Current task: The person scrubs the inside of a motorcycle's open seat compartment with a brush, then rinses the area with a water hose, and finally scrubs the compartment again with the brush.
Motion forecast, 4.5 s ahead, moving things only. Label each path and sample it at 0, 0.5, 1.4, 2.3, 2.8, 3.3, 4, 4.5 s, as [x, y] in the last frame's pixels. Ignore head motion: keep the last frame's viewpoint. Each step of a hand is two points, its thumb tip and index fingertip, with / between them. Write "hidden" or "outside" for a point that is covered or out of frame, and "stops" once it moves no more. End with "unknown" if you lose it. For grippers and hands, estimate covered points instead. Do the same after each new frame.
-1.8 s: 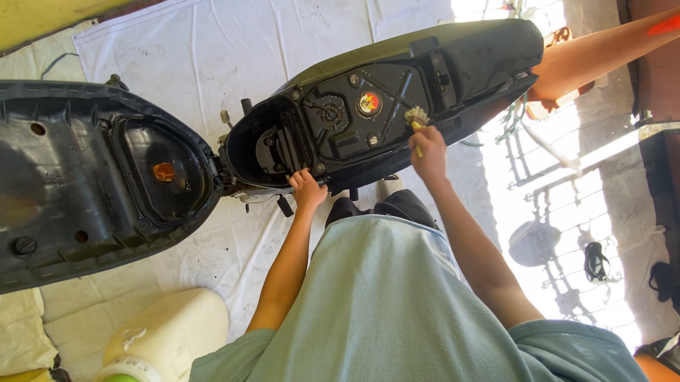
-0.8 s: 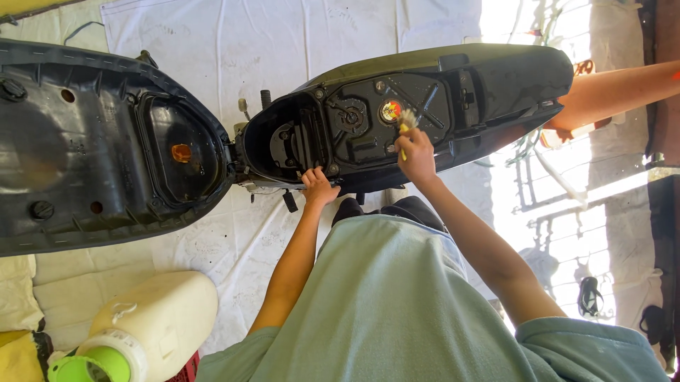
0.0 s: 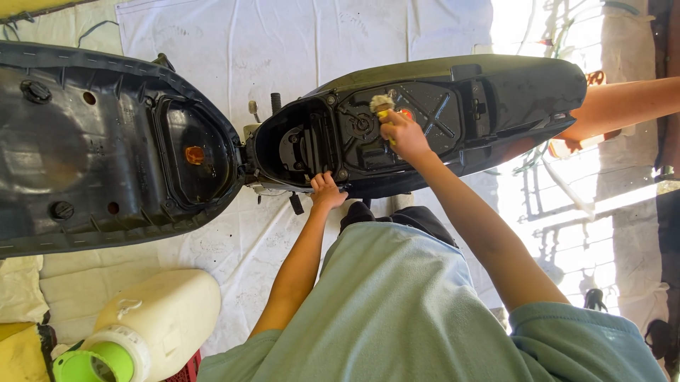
yellow-handled brush: [385, 112] [424, 130] [485, 93] [495, 93] [493, 87] [485, 136] [402, 101] [353, 100]
right hand: [387, 131]/[388, 141] [420, 151]/[420, 158] [480, 108]/[476, 117] [494, 112]/[491, 112] [496, 102]/[492, 103] [484, 149]/[480, 156] [403, 110]/[396, 107] [357, 113]/[346, 111]

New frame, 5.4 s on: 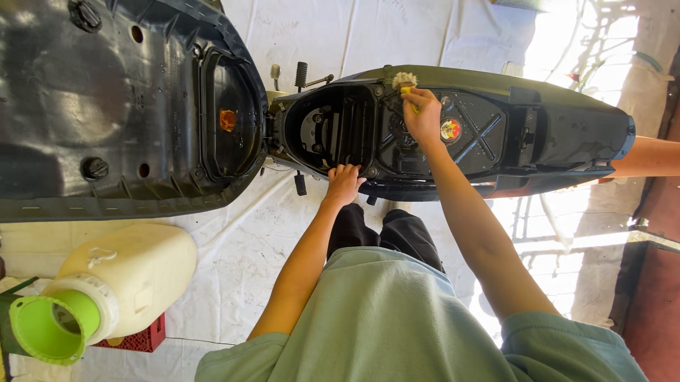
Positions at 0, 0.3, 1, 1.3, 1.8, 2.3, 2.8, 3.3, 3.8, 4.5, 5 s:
yellow-handled brush: [406, 90] [387, 101] [401, 93] [393, 83] [413, 87] [405, 132] [397, 136] [402, 182] [379, 141] [378, 144] [342, 98]
left hand: [366, 178]/[360, 165] [366, 177]/[361, 167] [367, 178]/[362, 167] [366, 177]/[361, 166] [366, 177]/[362, 167] [367, 175]/[362, 165] [369, 176]/[364, 165] [362, 177]/[364, 169] [326, 172]/[316, 167] [309, 157]/[300, 157] [314, 159]/[305, 156]
right hand: [405, 100]/[400, 96] [389, 112]/[385, 107] [404, 104]/[395, 107] [398, 100]/[385, 104] [414, 100]/[406, 111] [411, 153]/[409, 168] [396, 159]/[394, 172] [408, 187]/[408, 185] [380, 141]/[379, 136] [382, 141]/[381, 139] [347, 104]/[340, 101]

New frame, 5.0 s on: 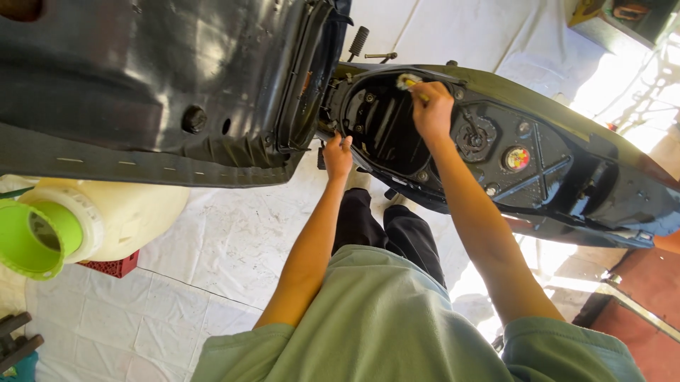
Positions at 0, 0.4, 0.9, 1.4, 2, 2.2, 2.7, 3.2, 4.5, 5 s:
yellow-handled brush: [413, 86] [408, 88] [388, 85] [365, 92] [360, 136] [374, 140] [386, 149] [423, 105] [492, 185] [414, 206]
left hand: [350, 137]/[340, 130] [344, 137]/[335, 131] [343, 131]/[336, 125] [344, 128]/[336, 122] [342, 129]/[339, 125] [341, 127]/[338, 124] [336, 124]/[334, 121] [334, 125]/[335, 126] [375, 191]/[376, 181] [362, 239]/[357, 229]
right hand: [414, 94]/[410, 89] [408, 104]/[402, 102] [394, 93]/[399, 84] [371, 100]/[371, 95] [362, 145]/[360, 141] [381, 142]/[378, 142] [392, 148]/[393, 150] [429, 114]/[422, 120] [509, 194]/[513, 189] [438, 210]/[431, 196]

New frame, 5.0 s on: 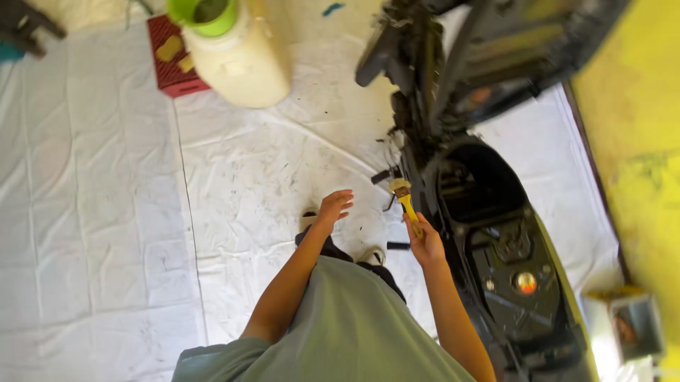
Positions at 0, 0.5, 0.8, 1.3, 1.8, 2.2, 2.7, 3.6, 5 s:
yellow-handled brush: [406, 201] [305, 195] [253, 146] [218, 79] [211, 80] [211, 80] [211, 80] hidden hidden
left hand: [349, 196]/[350, 191] [248, 215]/[250, 211] [209, 176]/[213, 174] [200, 124]/[203, 124] [201, 116]/[204, 116] [228, 111]/[232, 112] [302, 110]/[310, 112] [418, 260]/[426, 268] outside
right hand: [416, 220]/[417, 212] [309, 211]/[310, 208] [258, 157]/[261, 157] [221, 84]/[225, 87] [225, 105]/[228, 108] [266, 133]/[269, 137] [324, 138]/[329, 135] [381, 325]/[396, 328] outside

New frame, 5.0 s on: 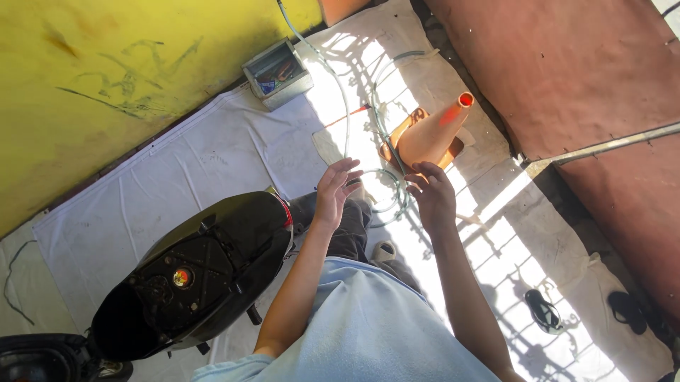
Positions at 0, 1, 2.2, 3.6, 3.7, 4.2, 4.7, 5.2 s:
green water hose: [385, 178] [385, 178] [400, 156] [329, 143] [325, 142] [327, 110] [318, 122] [334, 121]
left hand: [344, 172]/[349, 159] outside outside [305, 5]/outside [305, 7]/outside [305, 14]/[302, 1] stops
right hand: [430, 177]/[424, 163] outside [363, 73]/[365, 80] [316, 15]/[317, 16] [314, 12]/[311, 12] outside outside outside

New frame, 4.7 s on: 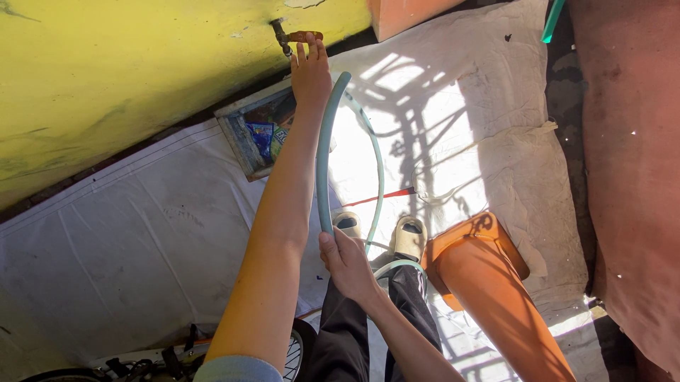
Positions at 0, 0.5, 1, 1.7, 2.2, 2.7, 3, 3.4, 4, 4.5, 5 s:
green water hose: [326, 223] [348, 237] [367, 255] [455, 267] [499, 287] outside outside outside outside outside outside
red-brown faucet handle: [305, 36] [313, 48] [316, 49] [313, 58] hidden hidden hidden hidden hidden hidden hidden
left hand: [321, 67]/[318, 39] [311, 91]/[315, 59] [323, 97]/[324, 53] [317, 101]/[321, 60] [405, 248]/[417, 215] [392, 338]/[415, 320] outside/[417, 371] outside outside outside outside
right hand: [321, 233]/[328, 258] [343, 250]/[344, 277] [368, 272]/[347, 277] [465, 264]/[432, 267] [517, 283]/[469, 278] outside outside outside outside outside outside

